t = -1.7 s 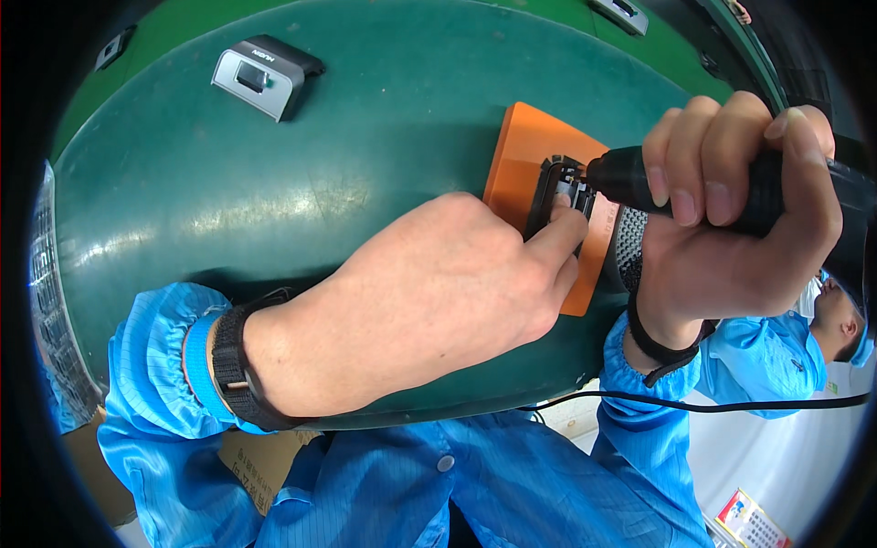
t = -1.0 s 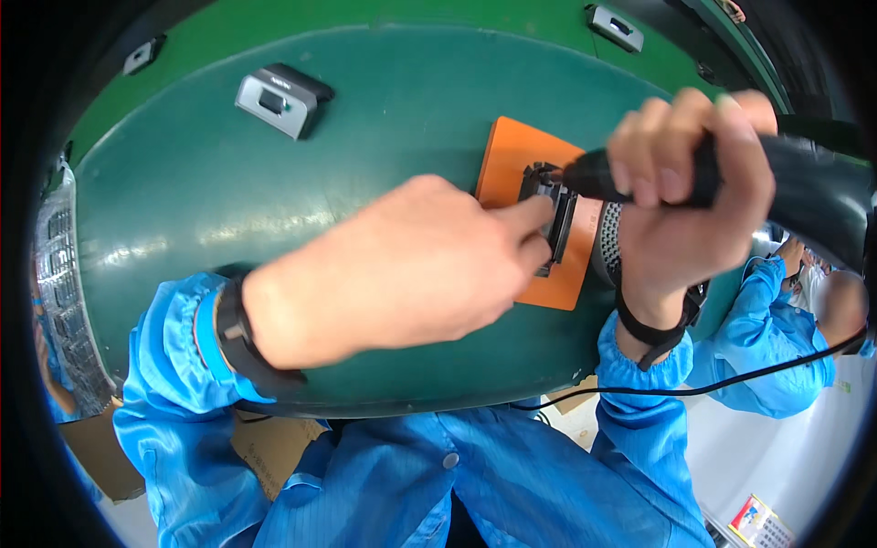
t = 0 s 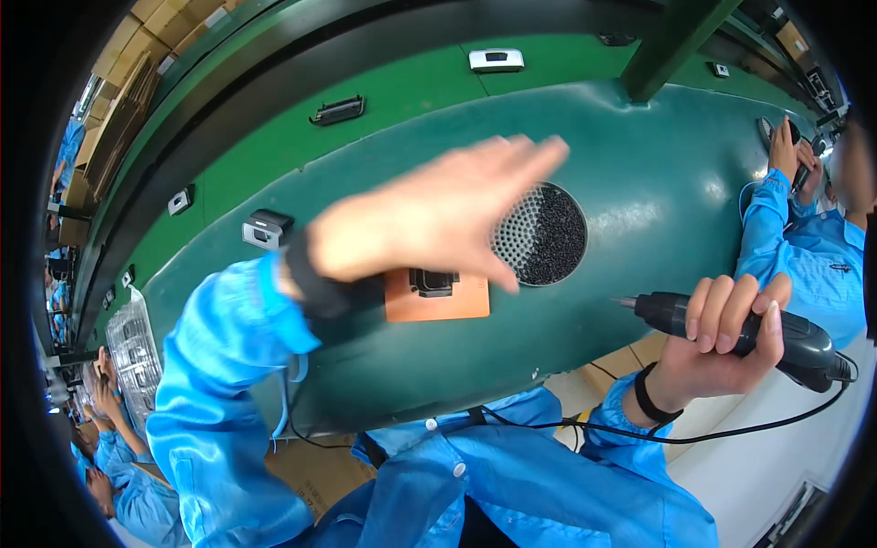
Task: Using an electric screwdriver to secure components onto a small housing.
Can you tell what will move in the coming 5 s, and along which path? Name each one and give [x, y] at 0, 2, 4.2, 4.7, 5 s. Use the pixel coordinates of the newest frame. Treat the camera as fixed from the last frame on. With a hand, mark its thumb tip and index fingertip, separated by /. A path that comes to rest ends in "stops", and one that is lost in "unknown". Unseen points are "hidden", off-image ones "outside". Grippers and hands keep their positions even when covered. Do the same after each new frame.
black electric screwdriver: [733, 329] [660, 368] [560, 148] [524, 171] [669, 78]
small black and silver housing: [496, 60] [496, 60] [448, 266] [442, 256] [429, 268]
round perforated screw tray: [539, 234] [577, 191] [528, 237] stops
left hand: [494, 236]/[549, 132] [569, 243]/[596, 124] [395, 273]/[412, 253] [429, 322]/[424, 265] [419, 345]/[412, 291]
right hand: [774, 310]/[759, 314] [643, 348]/[645, 347] [586, 178]/[586, 158] [543, 176]/[517, 156] [561, 110]/[580, 99]

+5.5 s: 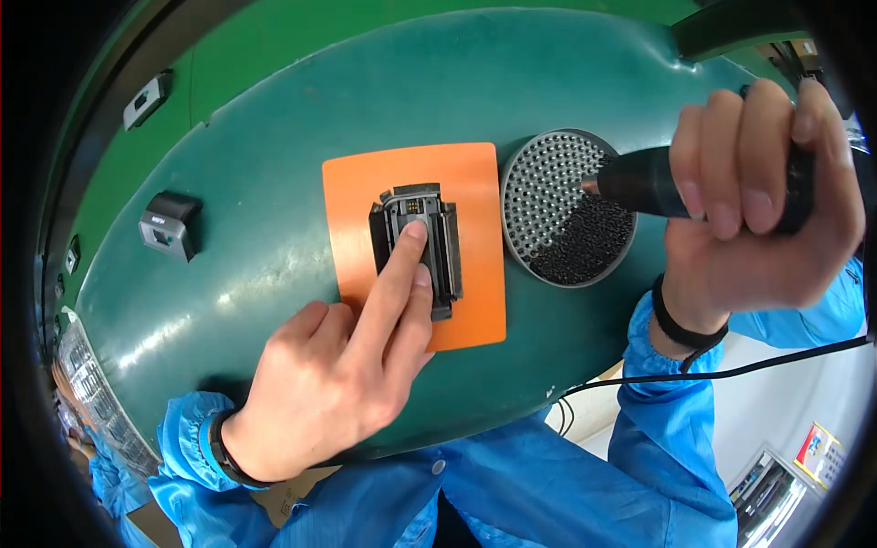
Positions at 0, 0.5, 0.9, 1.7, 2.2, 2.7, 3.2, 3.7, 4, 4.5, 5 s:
black electric screwdriver: [726, 185] [664, 171] [663, 171] [562, 188] [505, 196] [495, 191] [720, 199] [695, 188] [693, 194] [624, 354] [590, 362]
small black and silver housing: [419, 253] [420, 265] [429, 261] [473, 247] [471, 244] [463, 240] [463, 254] [461, 254] [472, 258] [485, 227] [485, 218]
left hand: [395, 356]/[397, 282] [379, 362]/[392, 298] [385, 359]/[402, 294] [410, 335]/[417, 312] [409, 335]/[415, 313] [394, 326]/[414, 302] [410, 367]/[431, 289] [408, 373]/[427, 290] [406, 377]/[436, 289] [443, 370]/[469, 285] unknown
right hand: [839, 149]/[796, 134] [788, 143]/[730, 125] [785, 128]/[722, 106] [831, 128]/[644, 89] [750, 65]/[524, 114] [702, 10]/[526, 124] [843, 168]/[800, 180] [810, 137]/[755, 155] [816, 165]/[755, 181] [820, 410]/[731, 427] [758, 448]/[658, 437]

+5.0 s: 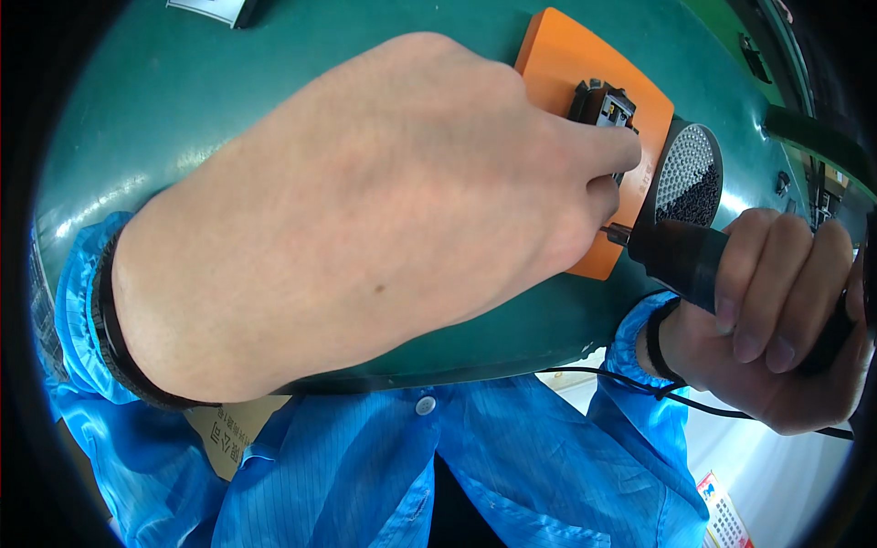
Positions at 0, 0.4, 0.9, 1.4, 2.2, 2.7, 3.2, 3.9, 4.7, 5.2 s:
black electric screwdriver: [747, 285] [748, 289] [745, 297] [739, 289] [821, 193] [851, 197] hidden [802, 103] [801, 122] [811, 206]
small black and silver housing: [609, 127] [605, 122] [605, 120] [601, 108] [538, 156] [548, 153] [549, 154] [573, 132] [577, 136] [549, 145]
right hand: [857, 359]/[842, 325] [853, 364]/[834, 337] [843, 373]/[820, 350] [836, 373]/[826, 346] unknown

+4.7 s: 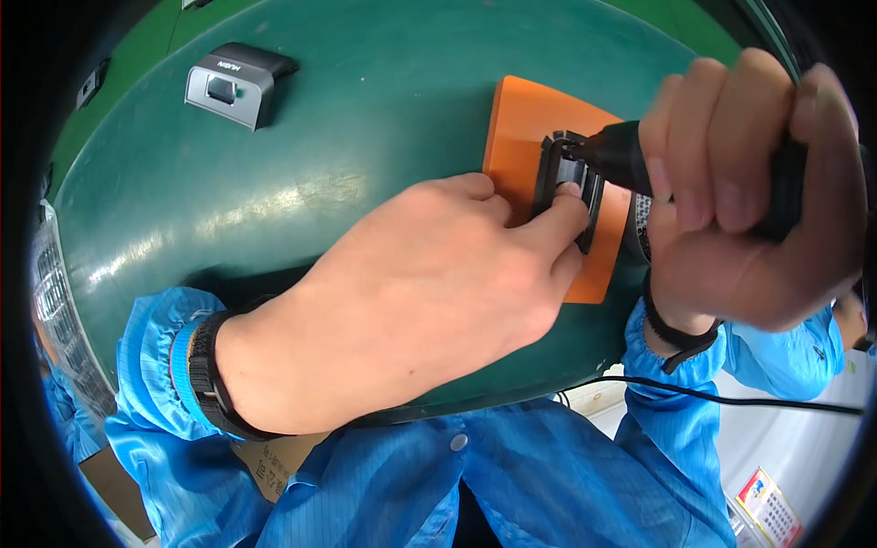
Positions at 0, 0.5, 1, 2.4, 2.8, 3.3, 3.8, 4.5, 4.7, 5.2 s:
black electric screwdriver: [719, 171] [775, 207] [783, 210] [722, 255] [720, 265] [716, 270] [781, 261] [820, 255] [819, 268] [801, 249]
small black and silver housing: [569, 192] [558, 199] [594, 205] [597, 216] [596, 218] [595, 221] [586, 201] [647, 1] hidden outside
left hand: [489, 272]/[525, 236] [464, 315]/[534, 221] [495, 320]/[554, 225] [506, 286]/[572, 185] [512, 278]/[588, 183] [511, 280]/[583, 188] [516, 269]/[578, 197] outside/[588, 8] outside outside
right hand: [840, 157]/[791, 139] [842, 199]/[822, 167] [844, 210]/[826, 186] [840, 254]/[795, 253] [835, 260]/[787, 259] [830, 262]/[783, 261] unknown

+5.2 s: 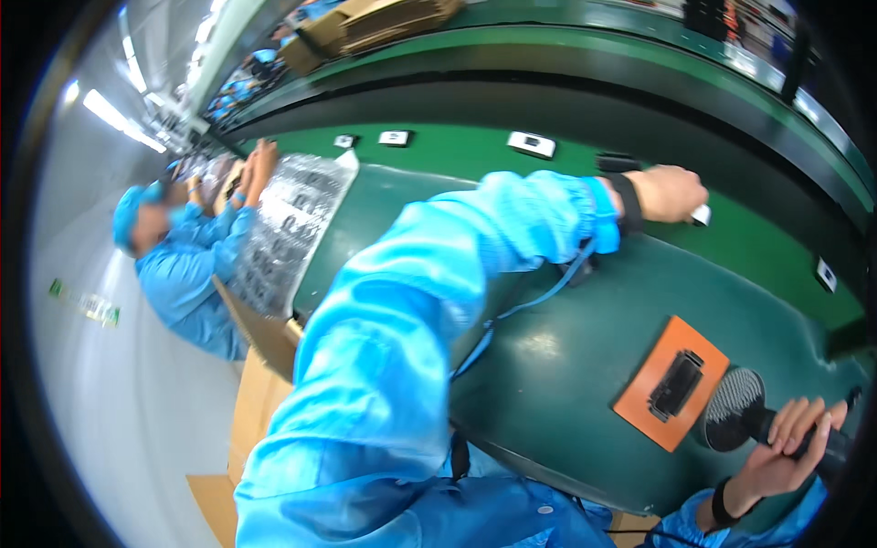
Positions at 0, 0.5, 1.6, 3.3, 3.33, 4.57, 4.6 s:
black electric screwdriver: [795, 436] [787, 423] [764, 398] [741, 371] [741, 370] [732, 369] [731, 369]
small black and silver housing: [696, 211] hidden [664, 381] [676, 380] stops
left hand: [684, 225]/[682, 208] [665, 323]/[681, 314] [602, 422]/[642, 392] [615, 412]/[631, 404] [615, 412]/[632, 404] [619, 410]/[638, 403] [620, 409]/[639, 402]
right hand: [825, 418]/[815, 426] [831, 421]/[824, 416] [808, 391]/[791, 384] [790, 363]/[761, 358] [790, 362]/[762, 357] [783, 359]/[754, 344] [783, 358]/[754, 343]

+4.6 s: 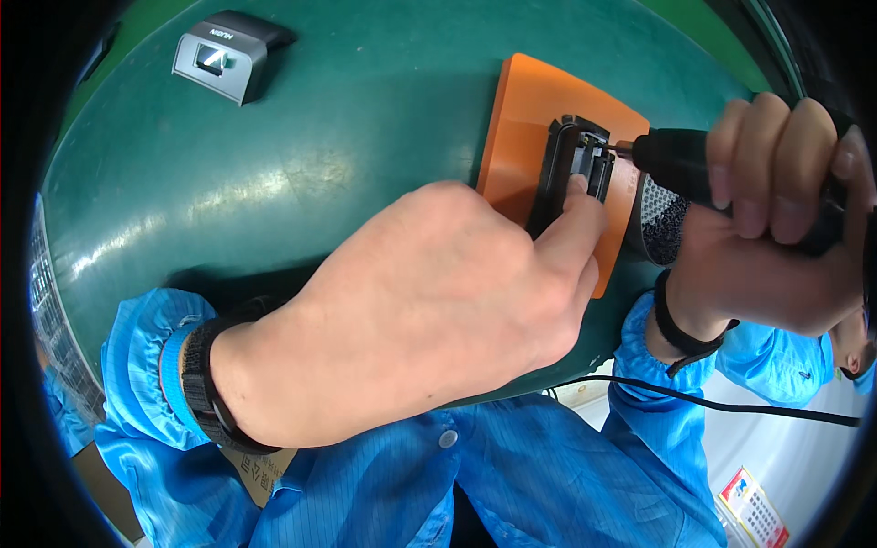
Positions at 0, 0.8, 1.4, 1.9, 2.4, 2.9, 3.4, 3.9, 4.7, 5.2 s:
black electric screwdriver: [736, 175] [774, 226] [780, 220] [752, 173] [748, 170] [744, 170] [739, 153] [773, 242] [776, 252] [741, 294]
small black and silver housing: [577, 175] [560, 190] [566, 183] [580, 172] [580, 171] [578, 169] [581, 171] [566, 186] [579, 183] [618, 188]
left hand: [495, 268]/[526, 241] [464, 299]/[525, 223] [474, 283]/[523, 227] [497, 247]/[523, 223] [496, 248]/[523, 224] [491, 243]/[523, 218] [491, 249]/[521, 223] [500, 302]/[525, 201] [491, 291]/[526, 193] [504, 277]/[581, 204]
right hand: [844, 190]/[808, 144] [849, 239]/[829, 211] [857, 222]/[843, 212] [862, 204]/[829, 187] unknown

